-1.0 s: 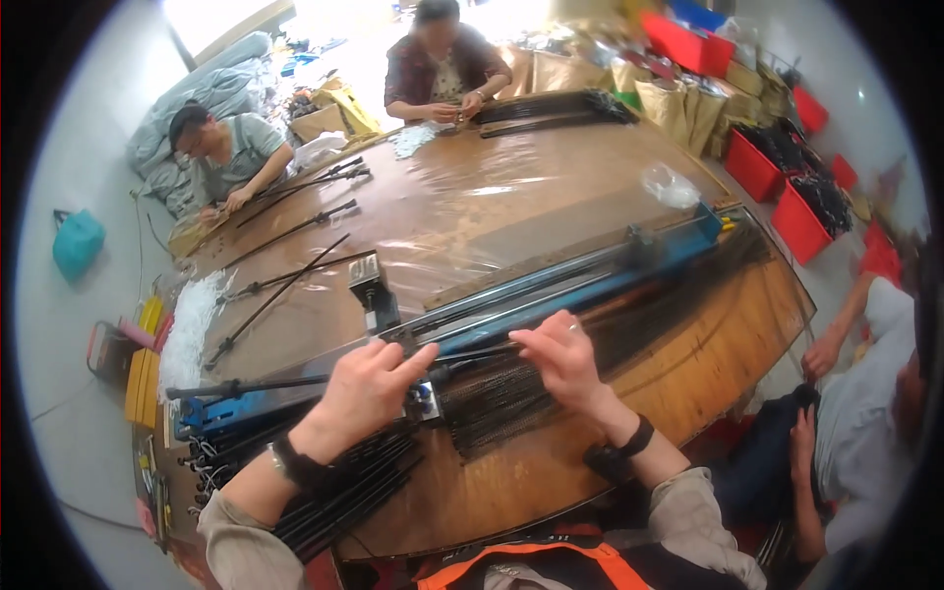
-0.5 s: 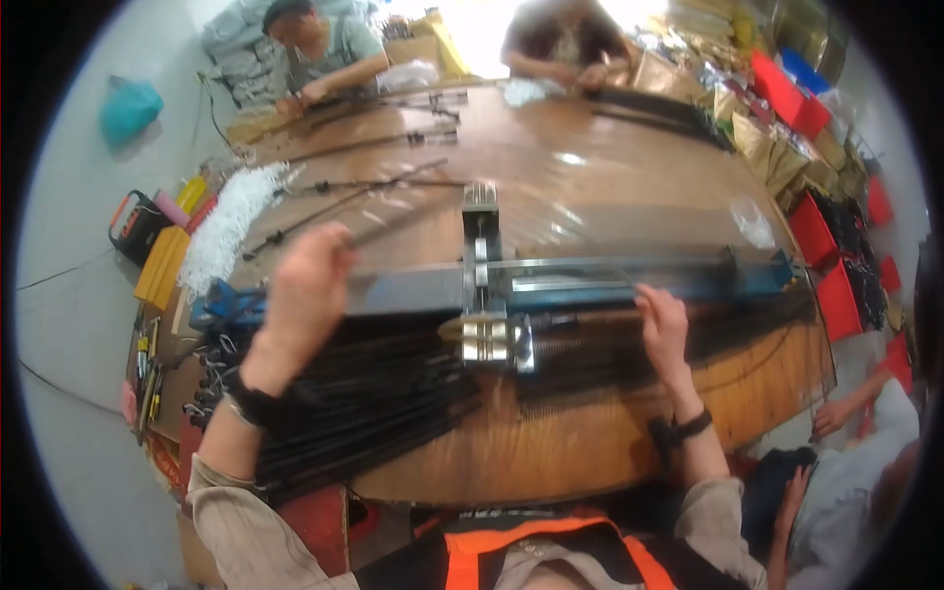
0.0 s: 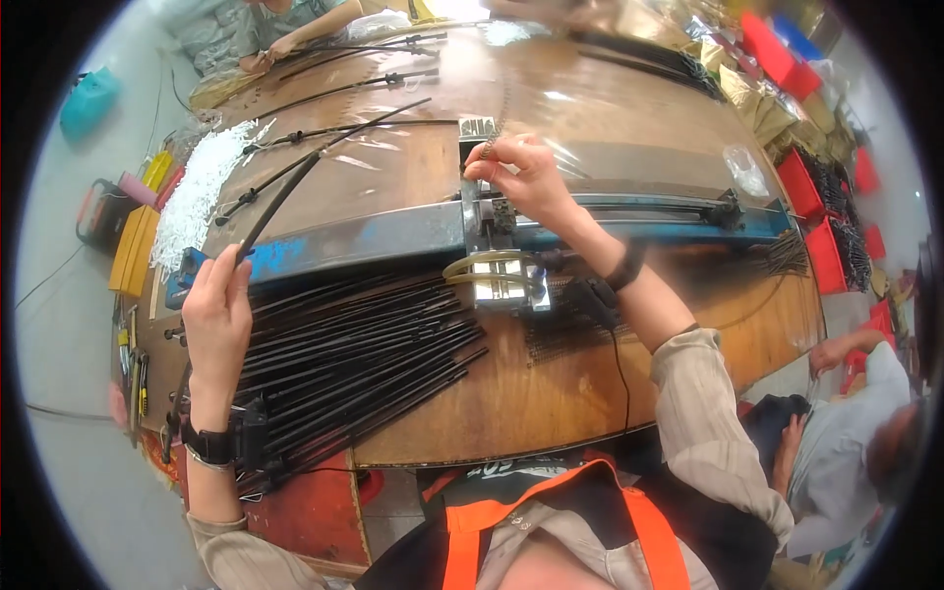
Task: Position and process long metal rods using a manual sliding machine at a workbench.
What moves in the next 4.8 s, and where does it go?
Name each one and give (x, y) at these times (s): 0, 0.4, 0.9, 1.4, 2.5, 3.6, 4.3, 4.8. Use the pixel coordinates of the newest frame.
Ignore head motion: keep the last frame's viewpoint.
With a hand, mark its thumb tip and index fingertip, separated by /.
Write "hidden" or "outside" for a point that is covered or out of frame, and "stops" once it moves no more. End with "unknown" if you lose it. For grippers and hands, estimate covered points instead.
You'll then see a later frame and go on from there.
black umbrella shaft rod: (243, 251) (265, 246) (329, 224) (324, 226) (378, 215) hidden (327, 192) (327, 192)
black umbrella shaft rod: hidden hidden hidden hidden hidden (392, 452) (434, 410) (546, 210)
long thin coil spring: (494, 136) (441, 181) (628, 202) (631, 200) hidden hidden hidden hidden
left hand: (245, 261)/(240, 240) (264, 258)/(260, 241) (413, 217)/(407, 213) (446, 203)/(435, 207) (434, 204)/(423, 207) (487, 404)/(475, 402) (496, 411)/(494, 400) (546, 219)/(600, 198)
right hand: (470, 173)/(470, 166) (444, 196)/(445, 191) (694, 199)/(693, 194) (687, 197)/(688, 194) (579, 278)/(577, 262) (535, 376)/(526, 361) (558, 387)/(534, 351) (665, 259)/(684, 229)

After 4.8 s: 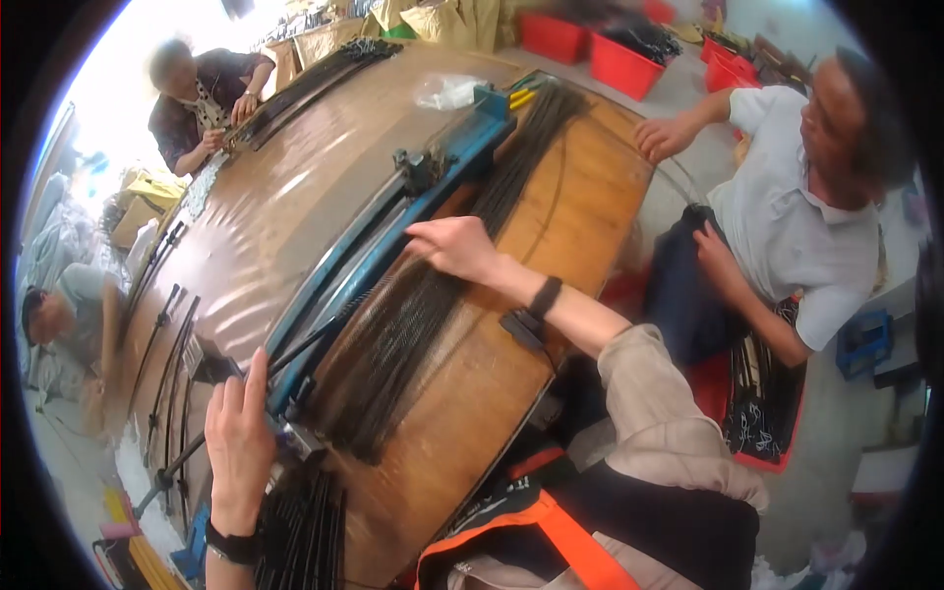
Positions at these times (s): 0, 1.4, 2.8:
black umbrella shaft rod: (236, 406) (139, 496) (207, 489)
long thin coil spring: (376, 283) (245, 314) (323, 271)
left hand: (251, 400)/(256, 350) (148, 513)/(136, 501) (217, 487)/(212, 480)
right hand: (387, 291)/(371, 252) (258, 354)/(254, 346) (363, 207)/(355, 207)

